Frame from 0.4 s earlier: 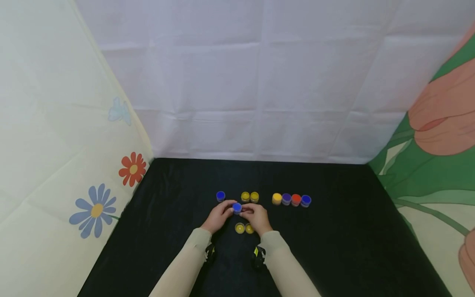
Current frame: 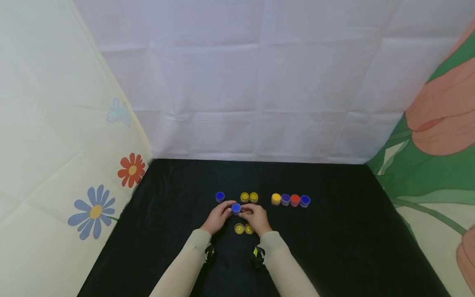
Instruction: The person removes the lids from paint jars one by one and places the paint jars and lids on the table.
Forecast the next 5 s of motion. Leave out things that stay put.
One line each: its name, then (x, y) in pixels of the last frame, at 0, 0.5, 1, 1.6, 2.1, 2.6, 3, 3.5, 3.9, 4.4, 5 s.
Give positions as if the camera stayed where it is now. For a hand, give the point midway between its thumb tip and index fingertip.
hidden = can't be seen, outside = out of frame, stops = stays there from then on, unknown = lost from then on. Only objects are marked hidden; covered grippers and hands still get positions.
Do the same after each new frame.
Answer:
blue paint jar lid: (236, 208) (236, 207) (236, 207) (236, 206) (236, 206) (236, 205) (236, 206) (237, 206) (237, 205) (236, 205) (221, 205)
left hand: (244, 206) (243, 206) (244, 207) (244, 207) (246, 207) (245, 206) (246, 205) (247, 209) (247, 208) (245, 206) (232, 204)

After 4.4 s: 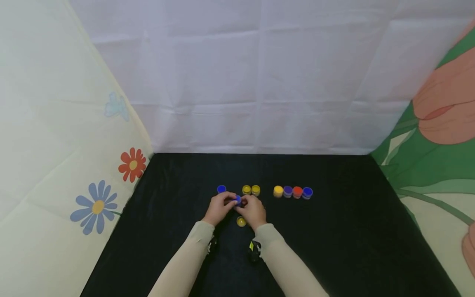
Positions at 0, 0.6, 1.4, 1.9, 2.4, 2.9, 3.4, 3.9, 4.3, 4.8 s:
blue paint jar: (240, 203) (237, 197) (238, 193) stops
blue paint jar lid: (237, 199) (223, 199) (229, 217) (231, 220) stops
dark blue paint jar: (221, 190) (221, 190) (221, 190) (221, 190) (221, 190) (221, 190) (222, 192) (224, 195) (230, 202) (232, 203)
dark blue paint jar lid: (221, 188) (221, 188) (221, 188) (221, 188) (221, 188) (221, 188) (222, 189) (224, 193) (230, 199) (232, 201)
left hand: (247, 200) (234, 198) (238, 217) (241, 221) (240, 221) (231, 206) (226, 192) (229, 195) (237, 201) (239, 199)
right hand: (247, 205) (247, 199) (250, 198) (250, 198) (250, 199) (244, 202) (237, 199) (239, 198) (245, 204) (247, 206)

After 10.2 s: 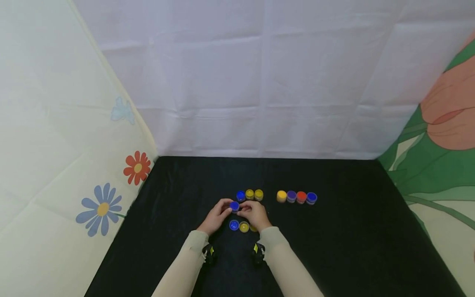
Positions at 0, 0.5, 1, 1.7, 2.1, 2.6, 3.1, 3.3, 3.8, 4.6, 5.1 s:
dark blue paint jar lid: (235, 205) (234, 205) (234, 205) (234, 205) (234, 205) (235, 204) (235, 205) (236, 205) (235, 205) (224, 214) (223, 224)
left hand: (243, 206) (243, 203) (243, 205) (243, 205) (244, 205) (242, 203) (245, 205) (245, 206) (245, 206) (236, 214) (233, 224)

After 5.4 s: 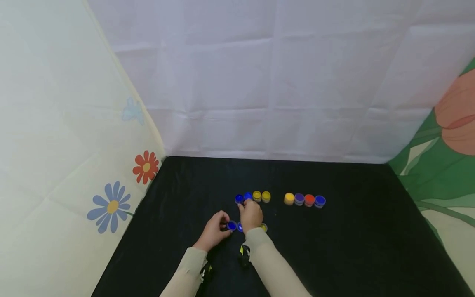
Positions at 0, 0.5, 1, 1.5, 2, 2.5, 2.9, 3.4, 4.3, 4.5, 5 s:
golden yellow paint jar: (289, 199) (289, 199) (289, 199) (289, 199) (289, 199) (288, 199) (288, 202) (288, 208) (287, 217) stops
left hand: (240, 227) (241, 227) (241, 227) (249, 222) (291, 207) (293, 201) (294, 200) (297, 207) (297, 214) stops
right hand: (250, 205) (251, 205) (250, 209) (276, 214) (303, 209) (304, 207) (303, 208) (305, 216) (301, 220) stops

